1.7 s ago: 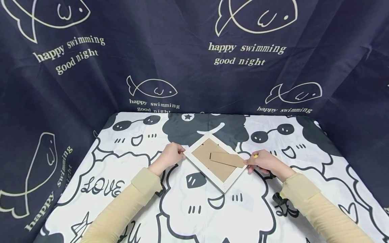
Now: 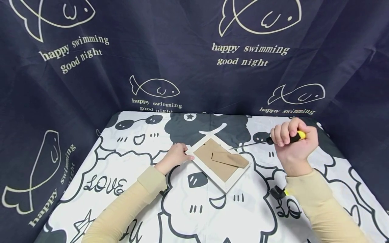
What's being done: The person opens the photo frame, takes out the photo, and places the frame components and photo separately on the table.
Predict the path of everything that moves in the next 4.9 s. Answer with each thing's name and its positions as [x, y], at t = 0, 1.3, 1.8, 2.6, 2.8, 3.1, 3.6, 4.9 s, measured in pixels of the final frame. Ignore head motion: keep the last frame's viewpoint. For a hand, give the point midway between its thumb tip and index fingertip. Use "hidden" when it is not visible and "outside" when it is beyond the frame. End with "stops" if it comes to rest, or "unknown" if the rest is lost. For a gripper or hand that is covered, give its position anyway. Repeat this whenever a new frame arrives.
black and yellow screwdriver: [269, 141] [237, 147] [235, 146] [229, 140] [223, 135] [217, 129] [212, 122] [215, 124]
right hand: [302, 131] [259, 146] [257, 146] [247, 134] [239, 127] [228, 117] [220, 104] [225, 105]

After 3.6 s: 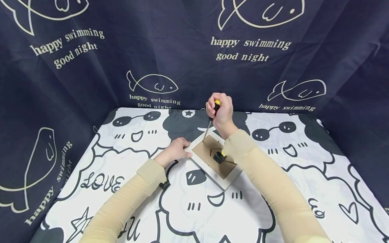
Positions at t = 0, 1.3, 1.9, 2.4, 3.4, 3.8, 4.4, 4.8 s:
black and yellow screwdriver: [211, 119] [214, 121] [224, 138] [240, 141] [261, 140] [262, 146] [259, 156] [266, 169]
right hand: [219, 101] [224, 102] [241, 133] [259, 137] [254, 141] [257, 147] [253, 159] [252, 161]

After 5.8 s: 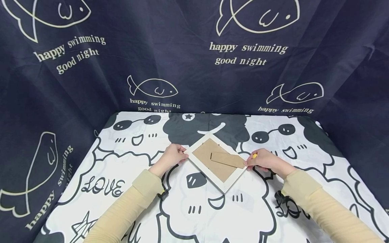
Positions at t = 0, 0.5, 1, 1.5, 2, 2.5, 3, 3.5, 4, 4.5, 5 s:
black and yellow screwdriver: [268, 170] [268, 170] [266, 172] [265, 176] [264, 178] [264, 178] [264, 174] [261, 172] [260, 172] [258, 171] [253, 171]
left hand: [191, 154] [191, 153] [191, 149] [192, 146] [193, 143] [193, 143] [192, 154] [197, 163] [197, 168] [198, 167] [195, 165]
right hand: [251, 164] [251, 165] [249, 168] [247, 173] [245, 175] [245, 176] [244, 169] [242, 166] stops

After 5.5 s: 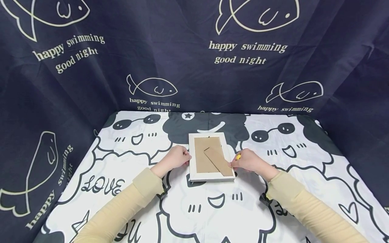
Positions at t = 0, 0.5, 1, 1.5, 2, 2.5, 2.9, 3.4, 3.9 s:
black and yellow screwdriver: [240, 159] [238, 159] [237, 161] [269, 157] [283, 148] [284, 142] [282, 143] stops
left hand: [193, 159] [191, 157] [191, 158] [191, 158] [192, 158] [191, 158] [191, 158] [192, 156] [208, 157]
right hand: [235, 166] [234, 168] [233, 169] [253, 147] [272, 131] [278, 130] stops

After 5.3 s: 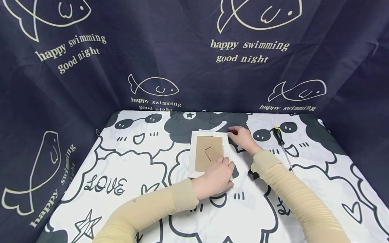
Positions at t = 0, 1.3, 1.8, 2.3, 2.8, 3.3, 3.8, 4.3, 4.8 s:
white photo frame with brown cardboard backing: [209, 154] [210, 154] [210, 153] [210, 152] [208, 148] [207, 146] [204, 143] [205, 140] [209, 138]
left hand: [236, 177] [236, 174] [236, 172] [234, 172] [234, 163] [233, 153] [229, 149] [225, 147] [221, 143]
right hand: [233, 130] [230, 134] [229, 131] [231, 130] [231, 128] [230, 125] [229, 124] [231, 122] [226, 130]

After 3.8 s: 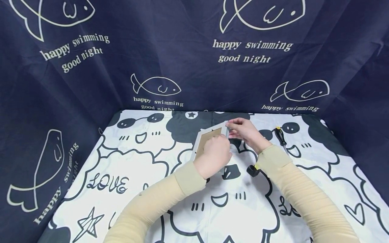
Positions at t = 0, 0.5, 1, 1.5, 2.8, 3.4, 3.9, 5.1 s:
white photo frame with brown cardboard backing: [206, 143] [207, 140] [211, 138] [210, 140] [203, 142] [202, 143] [207, 141] [215, 146]
left hand: [231, 149] [227, 147] [223, 143] [220, 141] [208, 139] [207, 135] [209, 129] [204, 137]
right hand: [231, 124] [233, 122] [228, 129] [220, 138] [212, 143] [212, 145] [218, 145] [236, 144]

